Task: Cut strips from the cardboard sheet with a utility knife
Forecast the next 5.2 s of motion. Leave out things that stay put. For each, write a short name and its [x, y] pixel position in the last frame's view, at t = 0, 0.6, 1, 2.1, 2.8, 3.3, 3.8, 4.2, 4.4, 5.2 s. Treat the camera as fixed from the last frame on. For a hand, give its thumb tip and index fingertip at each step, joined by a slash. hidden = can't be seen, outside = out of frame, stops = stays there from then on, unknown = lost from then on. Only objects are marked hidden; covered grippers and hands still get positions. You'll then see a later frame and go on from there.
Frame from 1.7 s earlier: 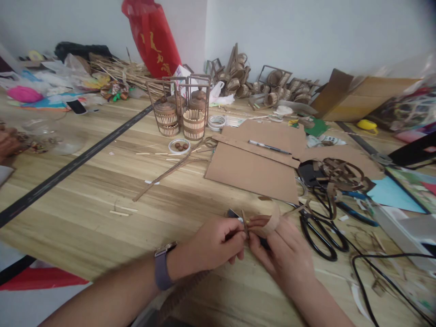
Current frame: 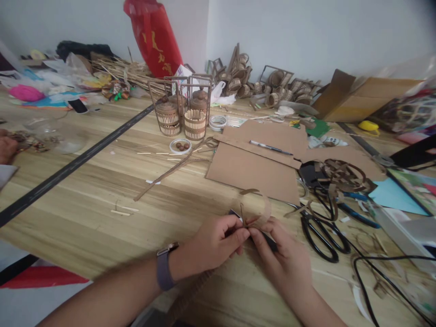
curled brown paper liner strip: [264, 202] [271, 196] [269, 202] [269, 207] [278, 204] [277, 203] [282, 202] [277, 203] [286, 197] [288, 198]
left hand: [250, 232]/[240, 246] [250, 234]/[239, 247] [248, 232]/[242, 245] [252, 229]/[249, 243] [258, 230]/[250, 247] [254, 228]/[247, 248] [256, 227]/[248, 245] [253, 230]/[245, 245] [251, 236]/[246, 253] [249, 229]/[245, 247]
right hand: [252, 228]/[250, 234] [257, 224]/[255, 233] [251, 229]/[248, 238] [251, 231]/[245, 231] [257, 227]/[254, 236] [252, 229]/[246, 230] [258, 227]/[255, 238] [250, 233]/[245, 227] [259, 222]/[254, 228] [256, 226]/[251, 226]

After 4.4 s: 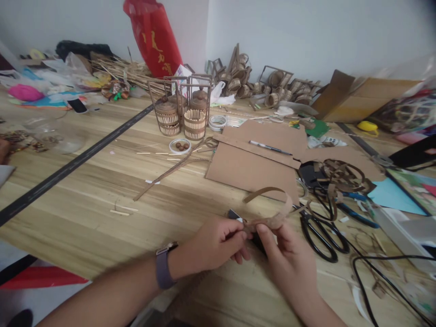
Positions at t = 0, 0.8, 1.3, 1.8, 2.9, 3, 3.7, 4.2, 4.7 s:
narrow corrugated cardboard strip: [192, 284] [194, 282] [200, 284] [202, 279] [215, 169] [218, 165] [187, 158] [182, 162] [182, 162]
curled brown paper liner strip: [285, 197] [288, 198] [283, 193] [299, 188] [299, 188] [299, 188] [299, 188] hidden hidden
left hand: [250, 235]/[245, 253] [249, 229]/[244, 247] [259, 235]/[254, 251] [255, 235]/[246, 244] [225, 187]/[224, 199] [221, 183]/[222, 195] [201, 177]/[201, 172] [214, 182]/[214, 173] [212, 180]/[211, 174]
right hand: [259, 222]/[254, 228] [256, 226]/[251, 226] [292, 201]/[291, 214] [249, 224]/[248, 228] [268, 210]/[263, 209] [273, 207]/[269, 202] [286, 202]/[277, 203] [317, 200]/[326, 183] [280, 203]/[282, 195]

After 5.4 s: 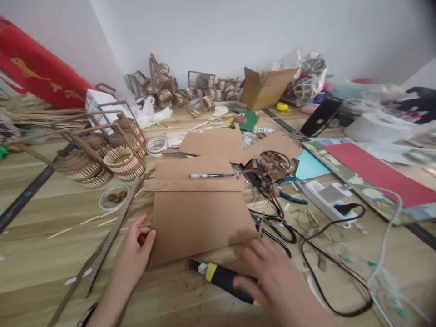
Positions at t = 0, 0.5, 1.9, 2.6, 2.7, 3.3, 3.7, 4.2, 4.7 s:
black and yellow utility knife: [226, 279] [273, 252] [287, 248] stops
rectangular cardboard sheet: [198, 205] [192, 206] [194, 226] [196, 217] stops
wide flat cardboard strip: [194, 185] [194, 185] [189, 266] [189, 263] [190, 266] [195, 281] [196, 280] [197, 278] [198, 276]
left hand: [154, 228]/[146, 216] [140, 224]/[141, 213] [151, 284]/[154, 255] [156, 291]/[148, 260] [154, 293]/[148, 262] [154, 293]/[157, 276] [153, 291]/[158, 274] [153, 288]/[159, 273] [146, 291]/[161, 273]
right hand: [233, 275]/[236, 258] [273, 260]/[276, 253] [240, 251]/[237, 254] [243, 249]/[239, 253] [243, 251]/[239, 254] [249, 264]/[248, 264] [251, 262]/[241, 250] [251, 260]/[239, 248] [259, 257]/[242, 249]

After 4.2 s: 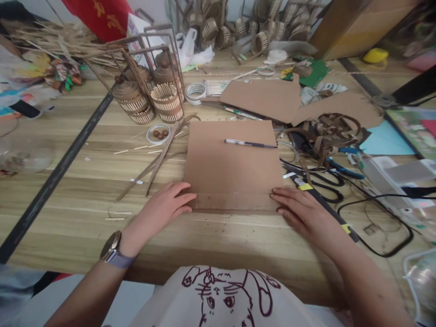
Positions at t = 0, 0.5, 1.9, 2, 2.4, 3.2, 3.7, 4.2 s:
wide flat cardboard strip: [234, 201] [235, 200] [233, 199] [233, 200] [233, 200] [237, 198] [240, 193] [237, 189]
left hand: [190, 204]/[194, 197] [185, 204]/[195, 197] [182, 202]/[193, 197] [184, 202]/[193, 198] [184, 203]/[193, 197] [195, 197]/[214, 195] [197, 199]/[228, 194] [201, 199]/[227, 193]
right hand: [279, 208]/[269, 197] [287, 208]/[271, 199] [288, 208]/[277, 197] [289, 207]/[277, 197] [290, 206]/[277, 198] [280, 205]/[282, 210] [280, 205]/[283, 204] [274, 202]/[273, 194]

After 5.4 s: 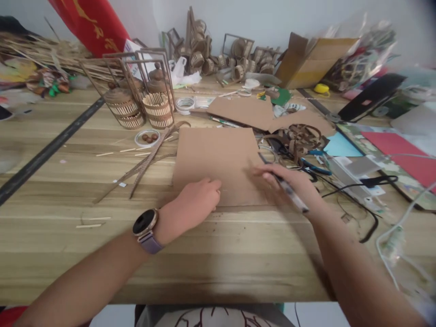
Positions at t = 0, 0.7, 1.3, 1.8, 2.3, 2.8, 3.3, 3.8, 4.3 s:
black and clear pen: [285, 185] [269, 194] [269, 193] [278, 193] stops
left hand: [211, 202]/[209, 206] [208, 200]/[214, 196] [203, 197]/[221, 190] [202, 197]/[220, 190] [197, 197]/[218, 189] stops
right hand: [261, 173]/[253, 170] [256, 202]/[251, 190] [260, 197]/[254, 191] [268, 196]/[262, 191] stops

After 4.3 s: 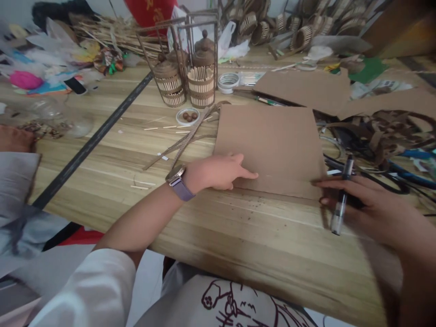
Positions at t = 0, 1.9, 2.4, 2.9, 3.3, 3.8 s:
black and clear pen: [343, 195] [344, 197] [341, 209] [351, 220] [325, 209] [324, 207]
left hand: [230, 183]/[256, 177] [250, 172]/[282, 186] [240, 175]/[285, 187] [242, 177]/[289, 189] [238, 178]/[288, 188] [238, 178]/[287, 188]
right hand: [322, 198]/[314, 187] [325, 195]/[319, 186] [301, 204]/[303, 202] [313, 191]/[310, 184] [302, 196]/[300, 193] [302, 194]/[302, 195]

